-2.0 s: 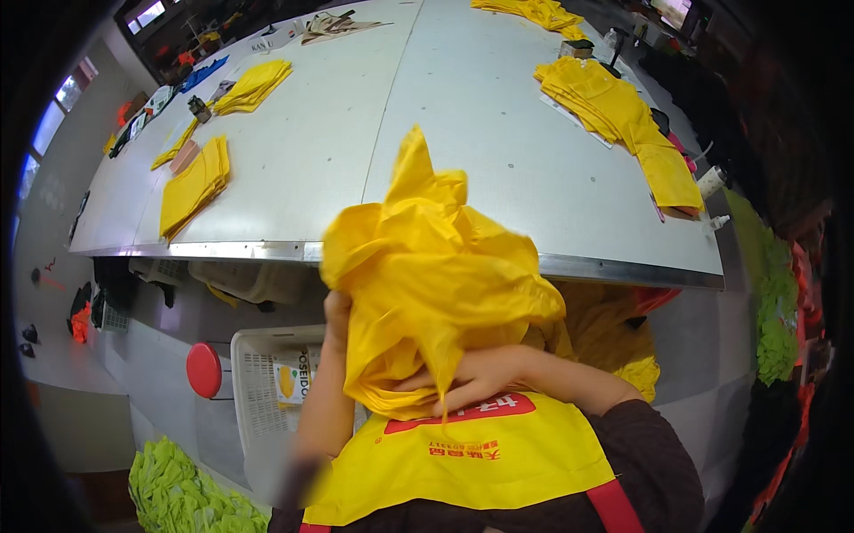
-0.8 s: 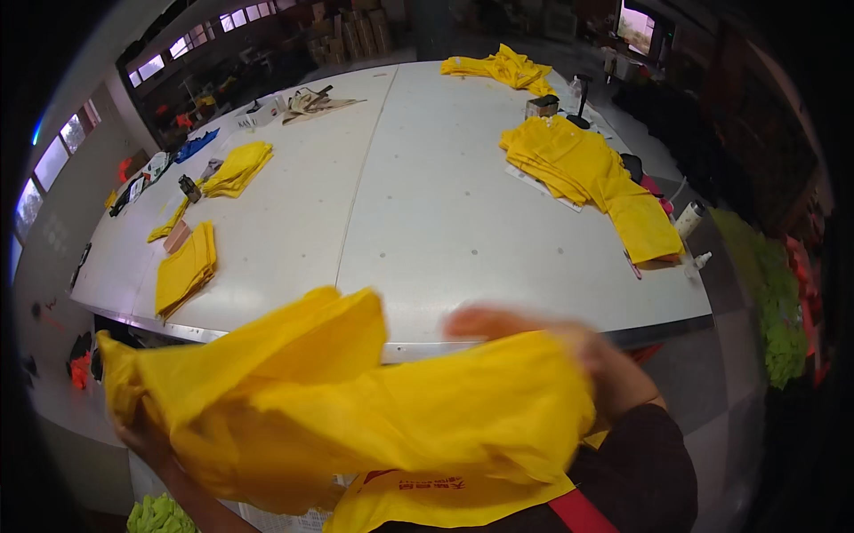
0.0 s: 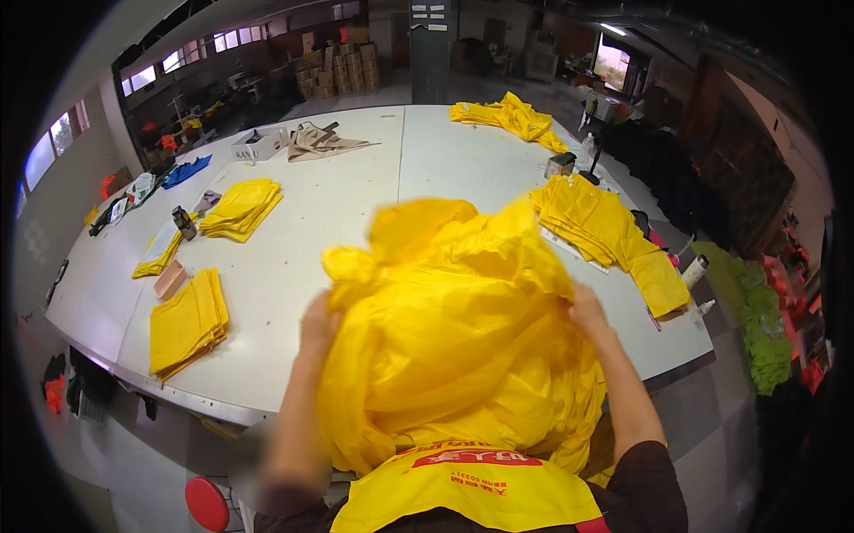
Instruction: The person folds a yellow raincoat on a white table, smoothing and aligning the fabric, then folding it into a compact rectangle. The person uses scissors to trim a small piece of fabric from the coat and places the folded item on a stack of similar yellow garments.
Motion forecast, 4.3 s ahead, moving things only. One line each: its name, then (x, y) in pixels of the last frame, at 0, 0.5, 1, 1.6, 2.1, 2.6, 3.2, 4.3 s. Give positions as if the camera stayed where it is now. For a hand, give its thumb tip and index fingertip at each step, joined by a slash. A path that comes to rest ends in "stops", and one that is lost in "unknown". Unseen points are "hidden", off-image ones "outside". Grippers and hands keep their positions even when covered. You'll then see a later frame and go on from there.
yellow hooded raincoat: (454, 333) (447, 341) (430, 331) (416, 341) (404, 360) (405, 367) (410, 367) (441, 368)
left hand: (336, 314)/(325, 298) (403, 350)/(394, 322) (464, 337)/(450, 307) (417, 332)/(444, 336) (443, 388)/(447, 384) (449, 371)/(461, 376) (433, 359)/(444, 336) (358, 365)/(346, 364)
right hand: (562, 307)/(566, 285) (514, 339)/(521, 320) (469, 238)/(479, 230) (498, 316)/(478, 314) (464, 367)/(456, 350) (439, 371)/(436, 365) (469, 405)/(460, 401) (524, 323)/(526, 323)

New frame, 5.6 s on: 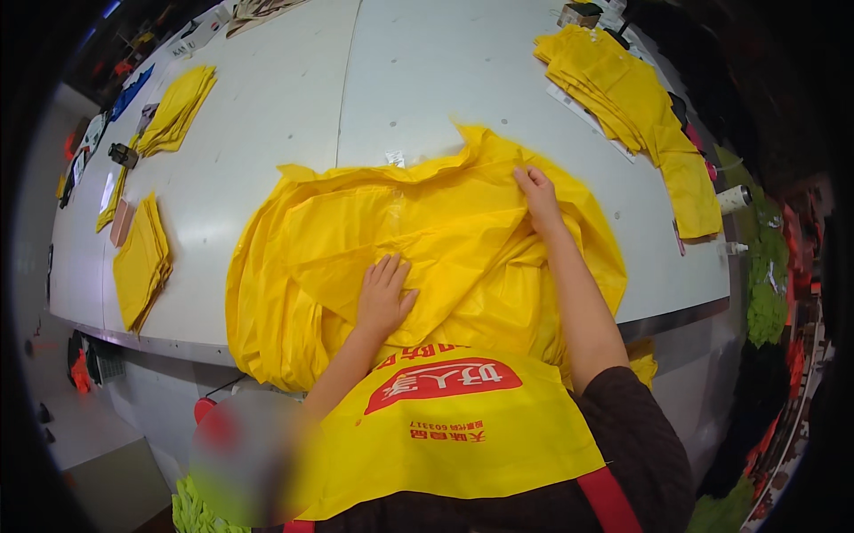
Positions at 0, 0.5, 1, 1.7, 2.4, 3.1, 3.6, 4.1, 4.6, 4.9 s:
yellow hooded raincoat: (427, 260) (456, 254) (462, 243) (440, 239) (409, 250) (371, 254) (355, 261) (381, 253) (413, 254) (418, 241)
small pink thread scissors: (678, 240) (678, 240) (672, 238) (585, 178) (520, 162) (549, 149) (362, 178) (510, 137) (623, 212) (612, 212)
left hand: (413, 291)/(405, 264) (406, 294)/(401, 269) (433, 236)/(432, 223) (497, 176)/(491, 172) (477, 191)/(472, 176) (290, 198)/(295, 196) (333, 214)/(335, 207) (276, 211)/(275, 210) (400, 205)/(389, 175) (415, 164)/(389, 138)
right hand: (515, 172)/(510, 173) (561, 188)/(560, 182) (667, 245)/(674, 248) (577, 199)/(575, 193) (506, 171)/(515, 177) (524, 155)/(526, 161) (347, 197)/(350, 195) (497, 144)/(504, 144) (623, 209)/(626, 206) (631, 276)/(626, 240)

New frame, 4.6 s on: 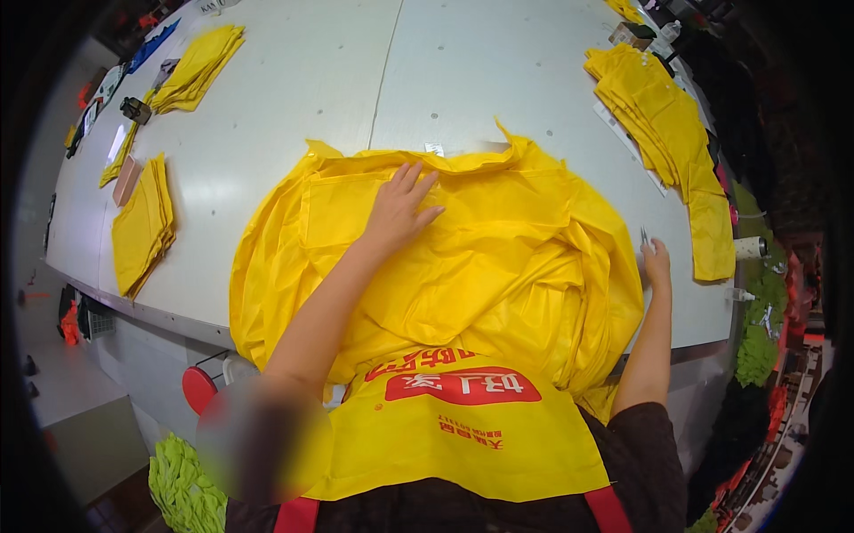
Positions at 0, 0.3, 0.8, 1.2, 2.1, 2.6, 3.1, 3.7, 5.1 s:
yellow hooded raincoat: (440, 260) (443, 243) (440, 237) (429, 239) (420, 244) (424, 252) (428, 256) stops
left hand: (434, 206)/(427, 172) (452, 162)/(426, 130) (410, 188)/(405, 160) (473, 261)/(478, 233) (381, 247)/(364, 224) (399, 231)/(406, 189) (430, 249)/(428, 213) (394, 266)/(409, 240) (424, 236)/(418, 230)
right hand: (646, 240)/(650, 237) (682, 354)/(689, 326) (526, 384)/(587, 302) (533, 203)/(541, 198) (469, 217)/(467, 190) (453, 215)/(449, 189) (441, 225)/(442, 191) (474, 289)/(464, 278) (451, 248)/(443, 231)

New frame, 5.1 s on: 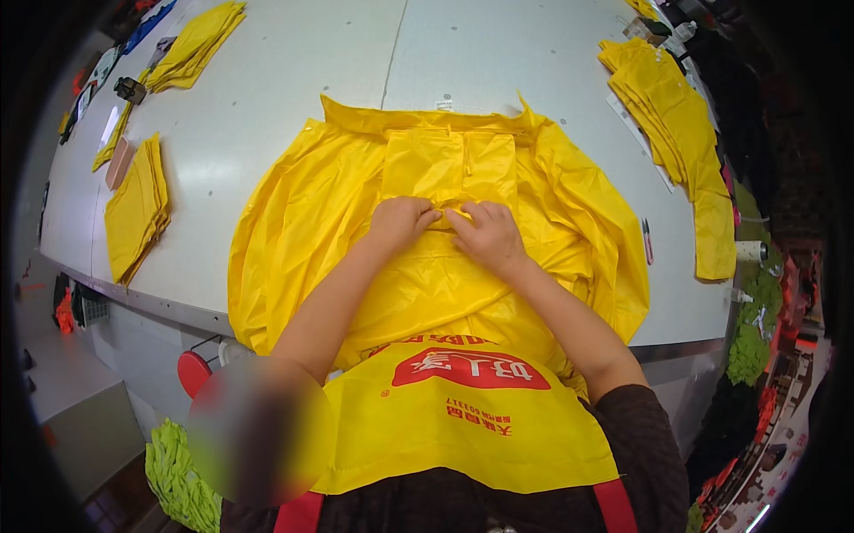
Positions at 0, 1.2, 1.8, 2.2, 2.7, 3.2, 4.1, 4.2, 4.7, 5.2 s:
yellow hooded raincoat: (440, 247) (442, 233) (444, 230) (439, 228) (435, 219) (430, 217) (419, 216) (421, 217) (430, 212) (438, 209)
left hand: (435, 219)/(428, 212) (446, 193)/(443, 182) (453, 185)/(451, 171) (456, 170)/(448, 164) (455, 167)/(456, 149) (459, 154)/(457, 140) (465, 133)/(454, 136) (464, 128)/(451, 131) (464, 119)/(456, 117) (498, 138)/(496, 124)
right hand: (463, 233)/(456, 215) (469, 196)/(468, 185) (469, 183)/(466, 167) (471, 179)/(469, 162) (471, 148)/(476, 148) (466, 126)/(467, 121) (453, 106)/(457, 100) (477, 115)/(478, 110) (506, 116)/(504, 115) (514, 115)/(515, 114)

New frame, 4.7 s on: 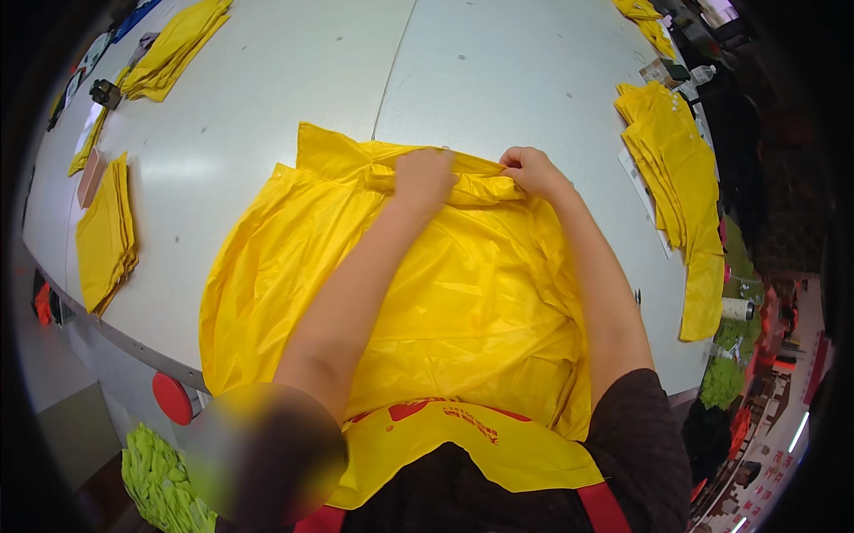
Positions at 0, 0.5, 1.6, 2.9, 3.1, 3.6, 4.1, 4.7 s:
yellow hooded raincoat: (414, 280) (423, 279) (447, 277) (430, 282) (424, 281) (414, 286) (401, 305) (388, 308)
small pink thread scissors: (638, 297) (638, 297) (638, 297) (638, 297) (638, 297) (639, 301) (635, 270) (344, 192)
left hand: (460, 178)/(450, 172) (496, 203)/(495, 185) (527, 193)/(517, 185) (380, 151)/(376, 154) (355, 157)/(342, 147) (301, 217)/(289, 205) (328, 214)/(316, 209) (322, 194)/(321, 203)
right hand: (506, 173)/(505, 170) (516, 174)/(518, 172) outside (566, 182)/(569, 185) (548, 184)/(550, 178) (635, 302)/(639, 298) (650, 251)/(644, 243) (367, 187)/(364, 194)

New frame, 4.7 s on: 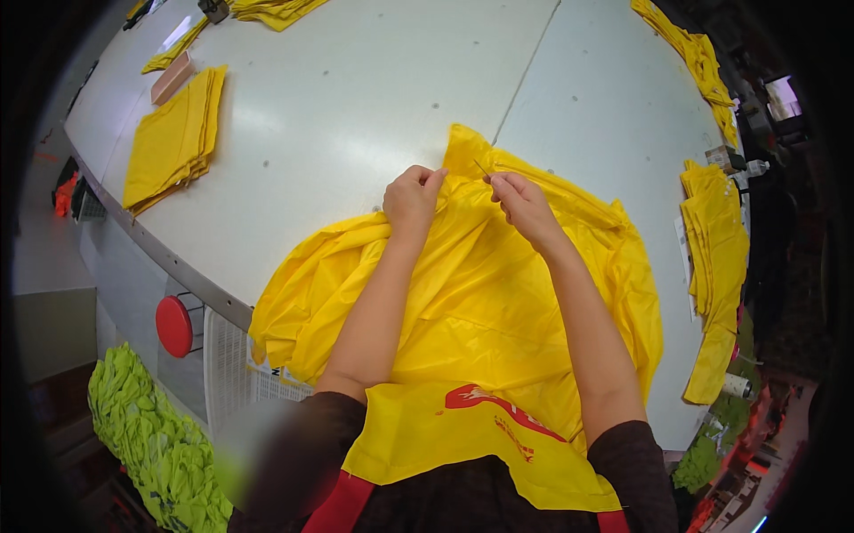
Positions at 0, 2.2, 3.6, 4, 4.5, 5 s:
yellow hooded raincoat: (467, 293) (538, 309) (506, 354) outside (533, 327) (515, 288)
small pink thread scissors: (486, 175) (625, 336) hidden hidden hidden (484, 412)
left hand: (441, 171)/(433, 180) (610, 232)/(610, 224) (340, 372)/(335, 341) (127, 512)/(69, 391) (375, 191)/(364, 150) (297, 278)/(287, 276)
right hand: (495, 179)/(485, 185) (600, 328)/(607, 328) (596, 430)/(609, 416) (761, 485)/(772, 456) (694, 304)/(697, 301) (466, 399)/(484, 390)

